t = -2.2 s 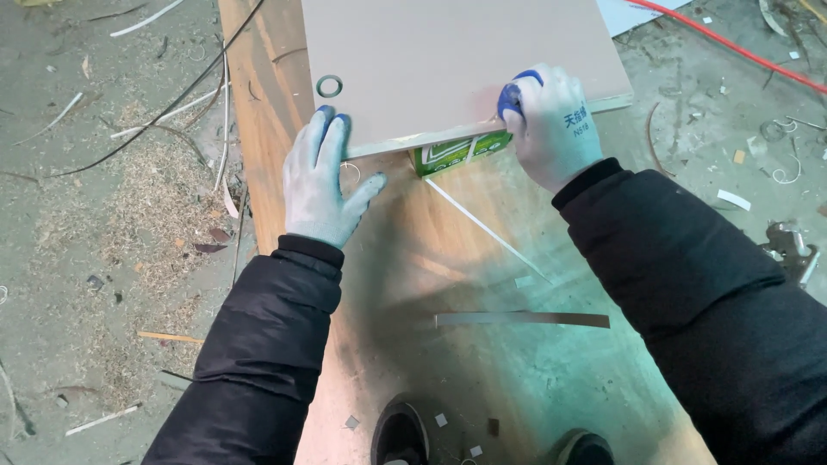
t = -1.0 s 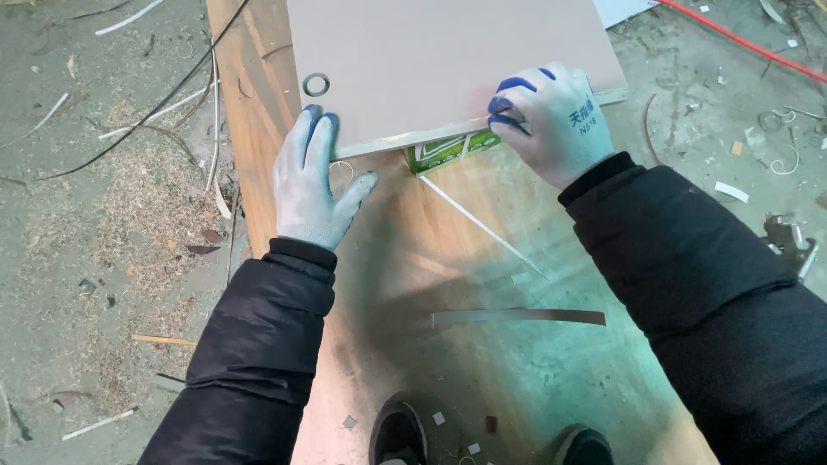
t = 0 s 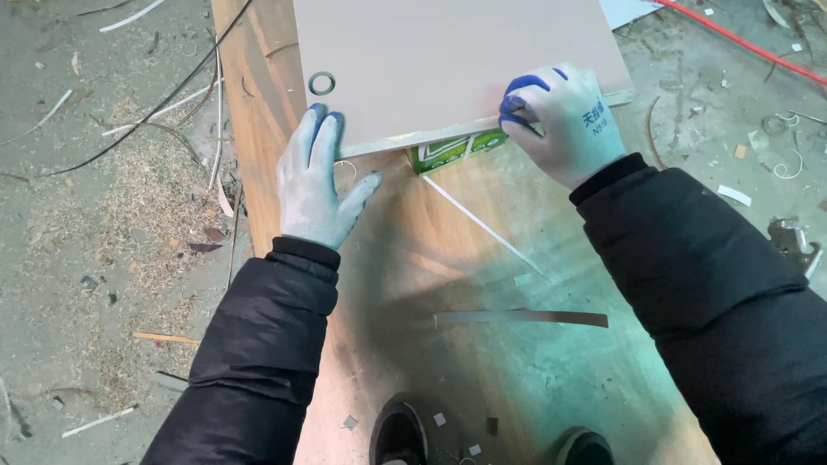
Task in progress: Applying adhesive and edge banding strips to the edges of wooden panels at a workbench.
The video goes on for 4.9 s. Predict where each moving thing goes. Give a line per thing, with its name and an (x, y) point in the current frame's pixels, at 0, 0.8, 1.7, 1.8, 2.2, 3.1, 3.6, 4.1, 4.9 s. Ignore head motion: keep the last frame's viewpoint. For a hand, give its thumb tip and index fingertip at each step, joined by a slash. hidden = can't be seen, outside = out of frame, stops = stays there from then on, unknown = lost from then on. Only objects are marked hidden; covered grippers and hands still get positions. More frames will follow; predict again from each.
small dark scraper blade: (523, 119) (544, 112) hidden hidden hidden (461, 101) (427, 138) (458, 111) (414, 141)
left hand: (373, 177)/(335, 120) (374, 178)/(337, 120) (411, 228)/(396, 209) (388, 192)/(361, 170) (373, 180)/(315, 123) (368, 174)/(326, 126) stops
right hand: (507, 114)/(516, 118) (529, 104)/(536, 103) (710, 230)/(698, 247) (671, 244)/(674, 240) (431, 150)/(432, 121) (448, 94)/(442, 96) (414, 135)/(421, 131) (444, 102)/(435, 106) (406, 133)/(409, 136)

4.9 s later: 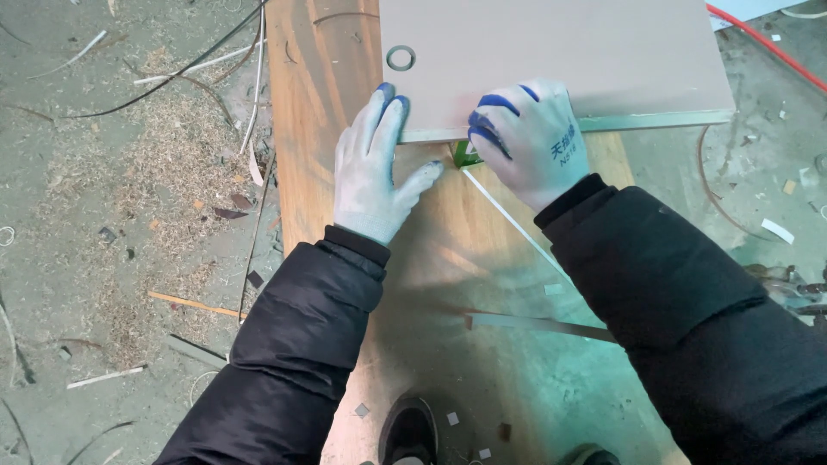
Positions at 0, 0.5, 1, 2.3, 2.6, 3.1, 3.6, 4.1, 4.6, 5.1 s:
edge banding strip: (553, 325) (553, 325) (553, 325) (553, 325) (553, 325) (553, 325) (553, 325) (553, 325) (553, 325) (549, 302)
metal adhesive spray gun: (791, 291) (791, 291) (791, 291) (791, 291) (791, 291) (791, 291) (791, 291) (791, 291) (794, 304) (783, 308)
small dark scraper blade: (488, 133) (601, 74) hidden hidden hidden hidden hidden hidden hidden hidden
left hand: (435, 162)/(400, 103) (435, 162)/(402, 103) (435, 164)/(399, 102) (561, 242)/(553, 202) (704, 318)/(698, 247) outside (812, 351)/(808, 317) (613, 281)/(598, 278) (457, 286)/(434, 270) (469, 299)/(473, 311)
right hand: (482, 124)/(484, 127) (586, 62)/(580, 62) (469, 137)/(481, 118) outside/(818, 264) outside/(760, 261) outside/(767, 314) (789, 334)/(746, 333) outside (783, 315)/(825, 313) (795, 304)/(796, 298)

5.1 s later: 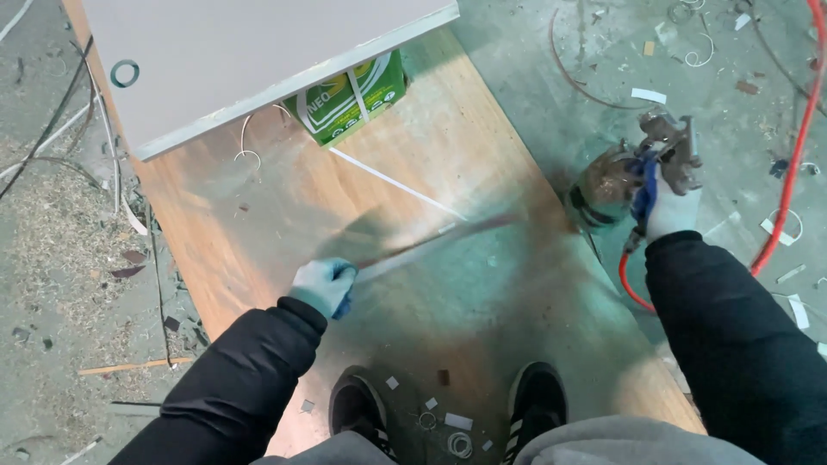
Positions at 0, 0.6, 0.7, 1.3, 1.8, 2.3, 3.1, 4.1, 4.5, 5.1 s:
edge banding strip: (433, 244) (473, 174) (471, 174) (445, 193) (440, 198) (438, 198) (433, 203) stops
metal adhesive spray gun: (640, 168) (514, 282) (505, 286) (503, 296) (496, 302) (487, 306) (485, 313) stops
left hand: (350, 271)/(360, 280) (418, 230)/(421, 232) (422, 235)/(424, 236) (412, 245)/(405, 242) (405, 256)/(403, 252) (395, 264)/(397, 258) stops
right hand: (654, 158)/(657, 153) (536, 260)/(533, 255) (514, 268)/(513, 258) (488, 298)/(492, 272) (478, 309)/(485, 285) (456, 306)/(464, 270) (462, 316)/(465, 292) (455, 310)/(462, 278) (455, 312)/(465, 284) (464, 306)/(469, 268)

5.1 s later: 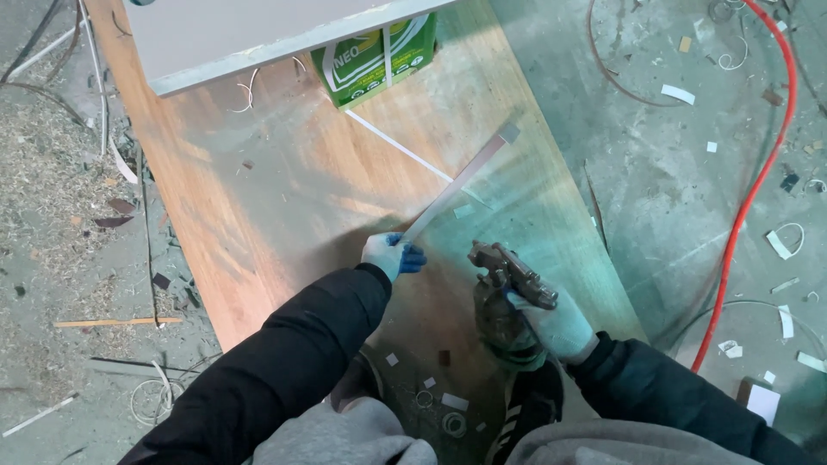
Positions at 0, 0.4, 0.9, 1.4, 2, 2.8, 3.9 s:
edge banding strip: (456, 182) (459, 181) (447, 195) (443, 197) (440, 198) (448, 187) (425, 205)
metal adhesive spray gun: (509, 300) (515, 299) (511, 304) (518, 300) (517, 301) (521, 290) (529, 282)
left hand: (407, 243)/(405, 238) (407, 240)/(405, 236) (396, 246)/(392, 242) (392, 250)/(387, 246) (386, 250)/(381, 248) (382, 250)/(376, 247) (369, 258)/(367, 254)
right hand: (487, 291)/(493, 253) (504, 308)/(504, 275) (500, 305)/(490, 287) (497, 296)/(500, 259) (507, 285)/(525, 243) (538, 253)/(569, 226) (567, 246)/(597, 236)

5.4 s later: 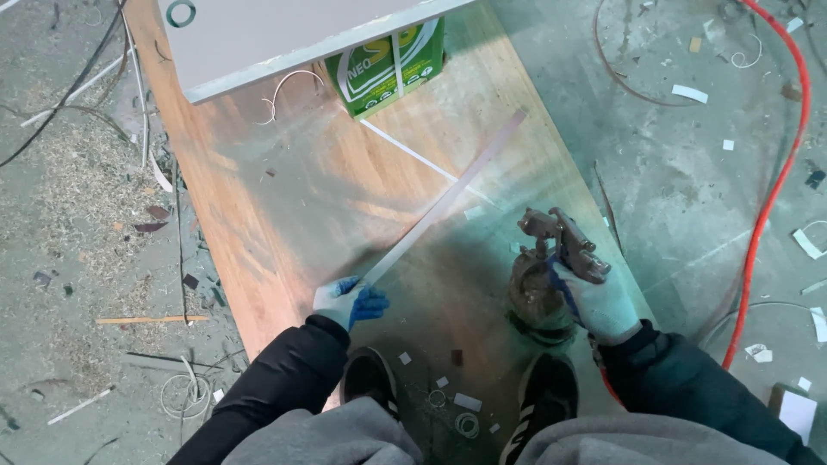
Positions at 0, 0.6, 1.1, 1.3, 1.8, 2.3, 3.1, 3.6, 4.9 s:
edge banding strip: (447, 199) (440, 208) (435, 216) (432, 219) (420, 228) (418, 230) (416, 228) (416, 229) (392, 241)
metal adhesive spray gun: (550, 271) (548, 270) (545, 271) (546, 273) (558, 265) (560, 263) (573, 263) (576, 275) (716, 216)
left hand: (367, 280)/(361, 277) (361, 284)/(357, 280) (353, 288)/(355, 285) (351, 286)/(351, 284) (331, 292)/(342, 293) (333, 293)/(334, 292) (331, 291)/(331, 293) (331, 289)/(337, 297) (309, 278)/(306, 261)
right hand: (613, 234)/(637, 228) (601, 211)/(620, 205) (596, 211)/(611, 205) (596, 216)/(610, 212) (600, 219)/(611, 216) (603, 220)/(610, 218) (606, 215)/(608, 213) (597, 255)/(582, 209) (728, 228)/(753, 221)

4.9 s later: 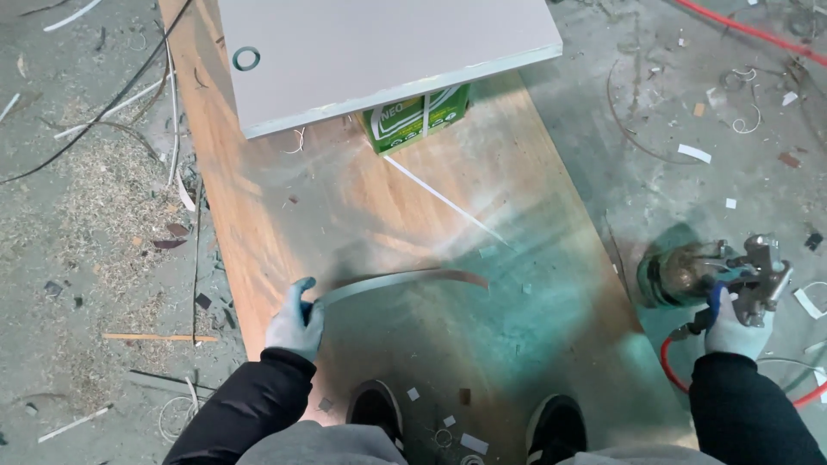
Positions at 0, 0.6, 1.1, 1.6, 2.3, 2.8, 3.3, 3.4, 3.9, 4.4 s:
edge banding strip: (401, 276) (421, 278) (409, 274) (407, 276) (410, 276) (402, 269) (418, 274) (424, 208) (405, 110) (414, 99)
metal adhesive spray gun: (713, 274) (692, 272) stops
left hand: (317, 309)/(315, 291) (344, 290)/(340, 276) (330, 280)/(327, 259) (329, 278)/(328, 255) (327, 279)/(327, 257) (291, 266)/(297, 244) (204, 213)/(220, 203) (197, 209)/(210, 192) (180, 171)/(146, 159) (208, 136)/(179, 133)
right hand: (725, 287)/(749, 282) (504, 318)/(505, 280) (504, 297)/(500, 285) (494, 300)/(489, 276) (497, 284)/(497, 268) (520, 260)/(522, 245) (676, 105)/(663, 108) (679, 72)/(667, 83) (643, 4)/(644, 18) (627, 55)/(616, 56)

